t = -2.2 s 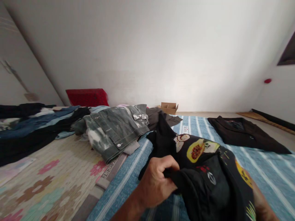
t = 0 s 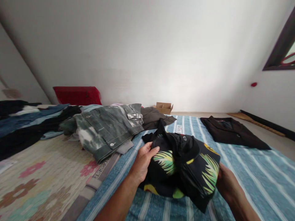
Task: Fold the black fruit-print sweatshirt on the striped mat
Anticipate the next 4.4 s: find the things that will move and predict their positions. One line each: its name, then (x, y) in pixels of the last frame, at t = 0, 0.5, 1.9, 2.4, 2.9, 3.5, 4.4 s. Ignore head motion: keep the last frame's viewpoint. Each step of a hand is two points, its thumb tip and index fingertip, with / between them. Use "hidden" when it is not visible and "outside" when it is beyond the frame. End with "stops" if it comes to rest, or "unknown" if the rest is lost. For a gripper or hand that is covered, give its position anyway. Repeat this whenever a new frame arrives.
black fruit-print sweatshirt: (181, 165) (178, 165) (195, 129) (178, 146) (178, 148) (178, 145) (173, 151)
left hand: (160, 147)/(161, 144) (160, 168)/(155, 143) (136, 75)/(136, 74) (167, 128)/(166, 129) (164, 140)/(165, 131) (164, 134)/(162, 131) (144, 142)/(144, 141)
right hand: (211, 160)/(205, 155) (196, 196)/(212, 164) (266, 112)/(249, 107) (206, 140)/(212, 140) (198, 146)/(205, 144) (195, 152)/(198, 145) (205, 158)/(203, 152)

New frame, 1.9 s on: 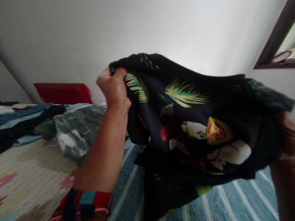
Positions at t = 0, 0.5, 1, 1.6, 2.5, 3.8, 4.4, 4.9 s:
black fruit-print sweatshirt: (194, 132) (175, 147) (174, 149) (174, 147) (169, 154) (177, 159) (184, 164) (182, 168)
left hand: (123, 69)/(125, 69) (162, 129)/(162, 129) (159, 141)/(160, 132) (160, 135)/(157, 131) (138, 145)/(137, 144) (137, 150)/(136, 152) (139, 163)/(141, 157) (134, 188)/(135, 181)
right hand: (271, 112)/(251, 106) (203, 140)/(209, 140) (195, 147)/(202, 144) (192, 154)/(195, 145) (202, 159)/(201, 153) (235, 163)/(240, 157) (246, 194)/(235, 169) (255, 206)/(244, 178)

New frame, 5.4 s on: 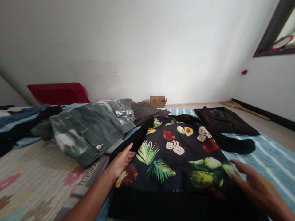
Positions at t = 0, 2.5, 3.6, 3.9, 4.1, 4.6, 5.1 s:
black fruit-print sweatshirt: (176, 157) (176, 148) (175, 146) (177, 144) (178, 144) (180, 142) (178, 144)
left hand: (134, 145)/(138, 154) (159, 105)/(158, 104) (171, 123)/(169, 119) (185, 127)/(181, 123) (189, 134)/(185, 127) unknown
right hand: (230, 173)/(228, 162) (194, 111)/(196, 114) (200, 114)/(203, 113) (211, 122)/(213, 123) (218, 130)/(218, 130) (222, 115)/(221, 115) (226, 141)/(224, 136)

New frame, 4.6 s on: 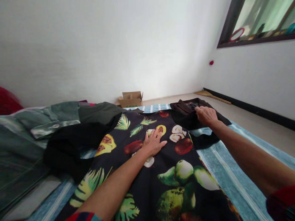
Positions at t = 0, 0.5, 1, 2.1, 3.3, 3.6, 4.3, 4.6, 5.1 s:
black fruit-print sweatshirt: (153, 160) (152, 161) (149, 164) (146, 183) (145, 184) (143, 190) (144, 182) stops
right hand: (198, 113)/(197, 112) (205, 144)/(202, 137) (229, 129)/(225, 128) outside outside outside outside/(139, 201) outside/(137, 204) outside/(137, 205)

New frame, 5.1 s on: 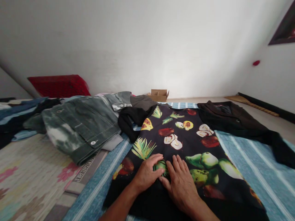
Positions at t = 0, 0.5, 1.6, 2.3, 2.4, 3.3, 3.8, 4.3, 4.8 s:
left hand: (162, 170)/(166, 158) (160, 171)/(166, 159) (161, 173)/(166, 161) (159, 174)/(166, 161) (159, 174)/(167, 162) (159, 174)/(163, 173) (160, 173)/(164, 176) stops

